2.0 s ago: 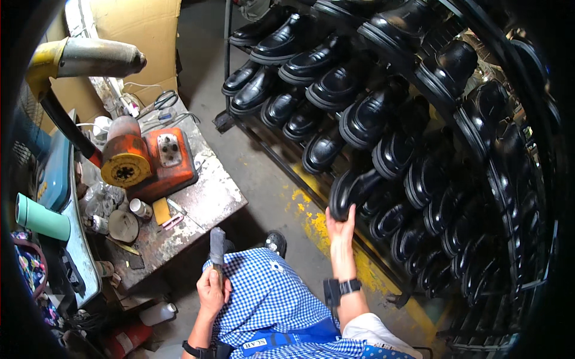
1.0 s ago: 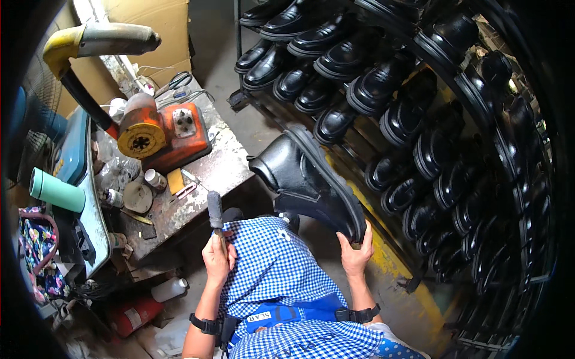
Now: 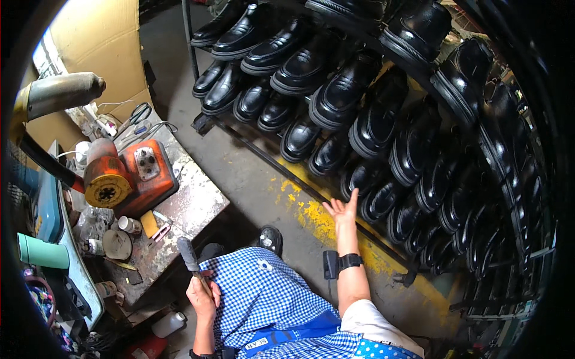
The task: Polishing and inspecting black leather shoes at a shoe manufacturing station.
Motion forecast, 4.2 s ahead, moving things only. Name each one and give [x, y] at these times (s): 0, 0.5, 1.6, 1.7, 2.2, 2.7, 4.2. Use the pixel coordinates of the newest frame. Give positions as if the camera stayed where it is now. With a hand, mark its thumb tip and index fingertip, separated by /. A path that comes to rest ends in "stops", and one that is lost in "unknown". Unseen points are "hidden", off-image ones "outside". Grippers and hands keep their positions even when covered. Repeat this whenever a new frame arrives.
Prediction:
black leather shoe: [359, 178] [362, 205] [231, 270] [214, 241] [147, 142] [126, 135] [204, 265]
wooden-handled brush with wrapped gray tip: [192, 264] [191, 264] [188, 247] [194, 254] [201, 271] [202, 271] [256, 269]
left hand: [192, 277]/[210, 273] [192, 277]/[210, 274] [211, 260]/[201, 247] [215, 265]/[205, 250] [218, 273]/[209, 258] [216, 274]/[208, 257] [246, 286]/[239, 283]
right hand: [355, 187]/[343, 196] [364, 231]/[352, 225] [318, 267]/[306, 259] [307, 246]/[295, 247] [213, 148]/[207, 155] [177, 135]/[176, 144] [287, 267]/[283, 254]

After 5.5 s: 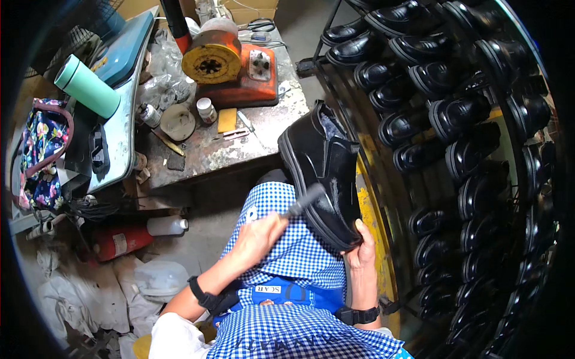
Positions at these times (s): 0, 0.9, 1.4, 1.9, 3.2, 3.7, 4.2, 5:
black leather shoe: [323, 180] [311, 178] [310, 178] [309, 177] [303, 186] [299, 204] stops
wooden-handled brush with wrapped gray tip: [299, 205] [318, 219] [314, 214] [306, 205] [222, 161] [314, 199] [320, 215] [312, 214]
left hand: [285, 224]/[275, 226] [292, 224]/[281, 224] [287, 223]/[275, 223] [281, 221]/[269, 222] [256, 196]/[247, 174] [299, 223]/[290, 222] [298, 235]/[297, 227] [291, 234]/[289, 227]
right hand: [360, 222]/[348, 222] [341, 229]/[346, 213] [337, 232]/[347, 214] [337, 230]/[348, 213] [341, 240]/[356, 217] [362, 245]/[373, 209] [345, 228]/[331, 227] [335, 225]/[329, 239]

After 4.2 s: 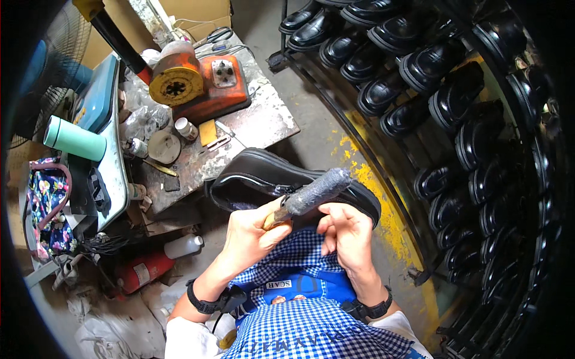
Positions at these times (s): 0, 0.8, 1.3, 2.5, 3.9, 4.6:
black leather shoe: [283, 188] [280, 189] [302, 195] [418, 148] stops
wooden-handled brush with wrapped gray tip: [304, 199] [296, 200] [284, 194] [271, 178] [170, 142] [352, 114]
left hand: [286, 224]/[283, 217] [280, 224]/[277, 218] [279, 221]/[276, 210] [275, 195]/[279, 195] [307, 218]/[298, 220] [288, 214]/[286, 219]
right hand: [334, 207]/[321, 209] [321, 206]/[319, 221] [354, 222]/[368, 186] [397, 165]/[390, 169] [179, 137]/[175, 137] [369, 134]/[358, 131]

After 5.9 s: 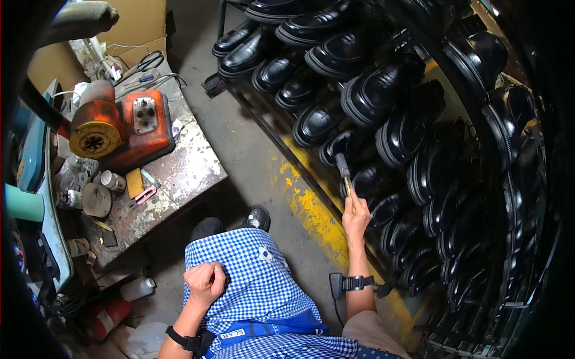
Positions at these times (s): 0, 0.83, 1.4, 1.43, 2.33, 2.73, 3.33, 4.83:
black leather shoe: [385, 209] [385, 209] [385, 209] [385, 209] [385, 209] [387, 210] [356, 250] [392, 240]
wooden-handled brush with wrapped gray tip: [347, 178] [369, 166] [348, 169] [348, 175] [388, 253] [381, 225] [361, 290] [389, 271]
left hand: [217, 264]/[218, 270] [217, 265]/[218, 269] [214, 264]/[216, 268] [214, 264]/[216, 268] [207, 259]/[210, 264] [207, 257]/[209, 262] [210, 253]/[215, 259] [279, 262]/[287, 255]
right hand: [349, 198]/[351, 188] [367, 179]/[372, 171] [351, 188]/[353, 176] [352, 191]/[354, 179] [379, 260]/[375, 257] [381, 218]/[368, 220] [351, 295]/[340, 291] [374, 262]/[373, 272]

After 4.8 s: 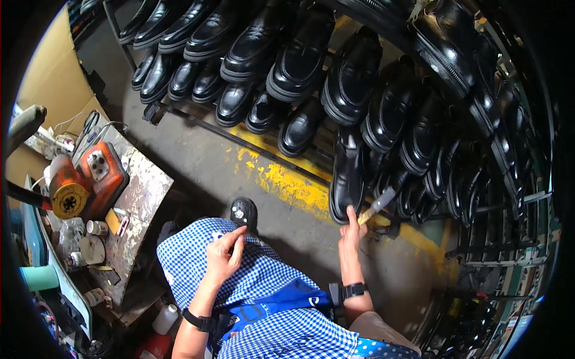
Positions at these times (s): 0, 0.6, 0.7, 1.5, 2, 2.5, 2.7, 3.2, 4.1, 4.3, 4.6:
black leather shoe: [348, 175] [328, 148] stops
black leather shoe: [376, 171] [366, 168] [365, 167] [299, 210] [243, 233] [242, 221] [242, 216] [237, 216] [180, 218] [136, 245] [140, 313]
wooden-handled brush with wrapped gray tip: [372, 209] [379, 192] [378, 186] [354, 234] [330, 227] [323, 221] [321, 220] [314, 223] [255, 214] [203, 221] [132, 205]
left hand: [239, 238]/[244, 229] [237, 238]/[240, 229] [237, 237]/[240, 229] [228, 226]/[231, 214] [184, 220]/[188, 199] [166, 237]/[165, 222] [182, 243]/[192, 244] [199, 248]/[205, 253] [198, 246]/[162, 234] [168, 264]/[147, 255] [154, 325]/[151, 312]
right hand: [350, 206]/[355, 216] [373, 182]/[363, 190] [371, 175]/[361, 183] [345, 248]/[336, 252] [312, 253]/[313, 221] [305, 247]/[303, 217] [301, 244]/[301, 215] [295, 243]/[295, 216] [259, 239]/[255, 234] [219, 224]/[216, 229] [147, 199]/[146, 191]

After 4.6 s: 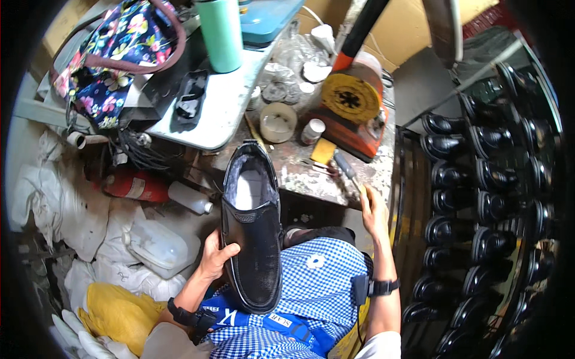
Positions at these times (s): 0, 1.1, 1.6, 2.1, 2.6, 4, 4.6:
black leather shoe: [252, 229] [274, 248] [282, 259] [278, 260] [274, 260] [343, 280] [379, 334]
wooden-handled brush with wrapped gray tip: [353, 178] [345, 156] stops
pink thread snips: [322, 168] [351, 213] [320, 233] [320, 230] [341, 223] [410, 288] outside
left hand: [239, 247]/[240, 226] [260, 263]/[251, 219] [271, 275]/[260, 227] [269, 274]/[262, 228] [251, 274]/[262, 236] [326, 291]/[333, 261] [364, 332]/[384, 312]
right hand: [364, 195]/[367, 187] [346, 221]/[339, 210] [325, 245]/[330, 221] [327, 238]/[329, 224] [344, 235]/[354, 216] [398, 289]/[390, 304] [359, 358]/[362, 351]

